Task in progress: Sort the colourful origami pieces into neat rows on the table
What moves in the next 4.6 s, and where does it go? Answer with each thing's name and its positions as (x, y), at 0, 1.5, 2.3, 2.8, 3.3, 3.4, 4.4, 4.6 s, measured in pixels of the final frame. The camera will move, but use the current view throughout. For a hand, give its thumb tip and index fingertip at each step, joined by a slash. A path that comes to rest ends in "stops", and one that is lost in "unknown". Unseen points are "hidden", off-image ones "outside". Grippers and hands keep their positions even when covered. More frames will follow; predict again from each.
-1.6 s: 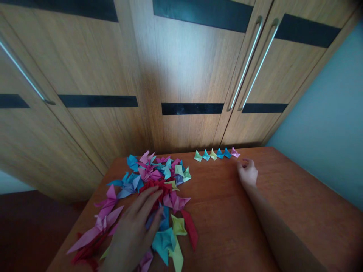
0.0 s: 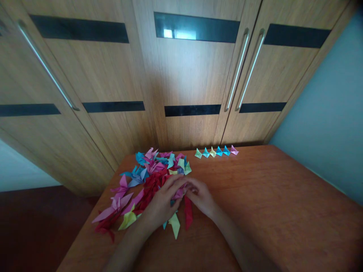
pink origami boat: (181, 193) (242, 151) stops
pink origami boat: (150, 228) (150, 228) (150, 228) (150, 228) (150, 228) (149, 222) (199, 170) (207, 168)
left hand: (178, 196)/(189, 180) (171, 195)/(174, 192) (171, 195)/(175, 193) (169, 194)/(172, 191) (148, 225)/(153, 214) (141, 235)/(146, 222) (192, 173)/(195, 173) (200, 169)/(204, 170)
right hand: (185, 191)/(180, 181) (245, 154)/(248, 156) (243, 154)/(247, 154) (244, 152)/(250, 151) (231, 166)/(231, 164) (222, 168)/(221, 166) (210, 173)/(208, 169) (216, 170)/(215, 165)

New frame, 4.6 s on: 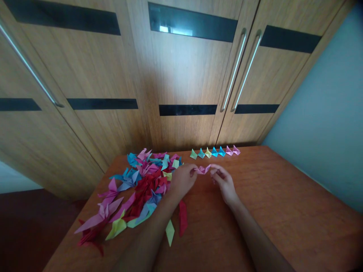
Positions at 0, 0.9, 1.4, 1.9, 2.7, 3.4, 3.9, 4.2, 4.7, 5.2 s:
pink origami boat: (203, 170) (252, 157) (244, 152) stops
lavender origami boat: hidden hidden hidden hidden hidden (155, 200) (159, 192) (166, 173) (216, 170) (224, 164)
left hand: (195, 172)/(199, 172) (168, 194)/(172, 191) (174, 198)/(178, 197) (175, 201)/(180, 196) (157, 192)/(160, 186) (147, 197)/(156, 193) (151, 193)/(153, 194) (157, 177)/(158, 176) (206, 170)/(209, 171) (206, 175)/(209, 174)
right hand: (212, 172)/(210, 167) (252, 161)/(252, 163) (246, 155)/(248, 157) (245, 155)/(248, 156) (247, 157)/(253, 156) (230, 171)/(232, 167) (230, 172)/(231, 166) (231, 170)/(231, 166) (224, 170)/(223, 167) (229, 166)/(227, 166)

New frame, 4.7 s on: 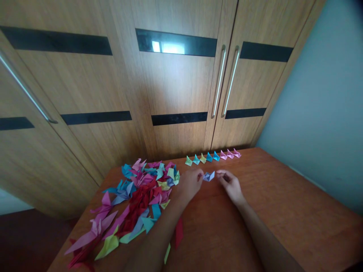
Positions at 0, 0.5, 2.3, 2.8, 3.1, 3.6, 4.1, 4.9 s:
lavender origami boat: (209, 177) (217, 170) (243, 152) stops
turquoise origami boat: (149, 224) (149, 224) (149, 224) (149, 224) (149, 224) (149, 224) (160, 219) (196, 189)
right hand: (218, 176)/(217, 173) (222, 172)/(221, 171) (245, 156)/(248, 157) (246, 156)/(250, 155) (248, 158)/(255, 154) (227, 174)/(228, 170) (221, 177)/(220, 172) (209, 188)/(206, 182)

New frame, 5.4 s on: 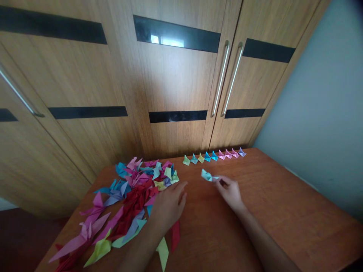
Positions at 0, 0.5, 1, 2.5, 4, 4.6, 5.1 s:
turquoise origami boat: (208, 176) (245, 160) (242, 158) stops
yellow origami boat: (166, 208) (166, 208) (166, 208) (166, 208) (184, 183) (239, 163) (237, 159)
left hand: (183, 194)/(187, 184) (157, 208)/(162, 198) (159, 213)/(165, 204) (156, 211)/(162, 206) (155, 206)/(160, 198) (154, 207)/(159, 201) (156, 208)/(161, 203)
right hand: (215, 179)/(214, 181) (248, 163)/(251, 165) (244, 162)/(247, 163) (208, 173)/(209, 167) (193, 187)/(192, 187) (242, 166)/(243, 168) (240, 163)/(242, 165)

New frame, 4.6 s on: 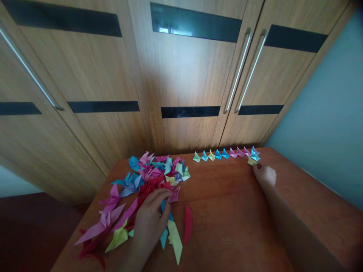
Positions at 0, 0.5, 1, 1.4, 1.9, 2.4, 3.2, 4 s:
red origami boat: hidden hidden hidden hidden hidden (163, 190) hidden (204, 176)
left hand: (168, 201)/(173, 196) (170, 202)/(174, 197) (171, 203)/(176, 198) (171, 204)/(176, 200) (171, 202)/(176, 199) (160, 192)/(161, 179) (168, 185)/(174, 185) (198, 175)/(197, 175)
right hand: (254, 165)/(256, 167) (252, 162)/(254, 164) (252, 162)/(253, 163) (251, 162)/(253, 163) (253, 162)/(255, 165) (211, 175)/(211, 179) (217, 173)/(217, 176) (212, 180)/(209, 177)

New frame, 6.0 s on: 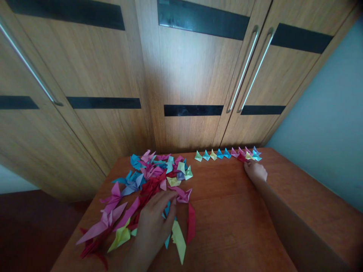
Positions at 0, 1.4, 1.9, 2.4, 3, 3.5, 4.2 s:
pink origami boat: (184, 196) (187, 197) (175, 187) (186, 197) (192, 193) (240, 164) (235, 159)
left hand: (173, 202)/(179, 196) (177, 200)/(181, 198) (166, 193)/(165, 188) (175, 202)/(179, 197) (177, 203)/(179, 188) (179, 204)/(184, 199) (180, 207)/(185, 202)
right hand: (245, 163)/(247, 163) (233, 169)/(230, 167) (230, 171)/(227, 169) (199, 196)/(196, 187) (201, 191)/(198, 192) (243, 168)/(245, 169) (237, 162)/(239, 163)

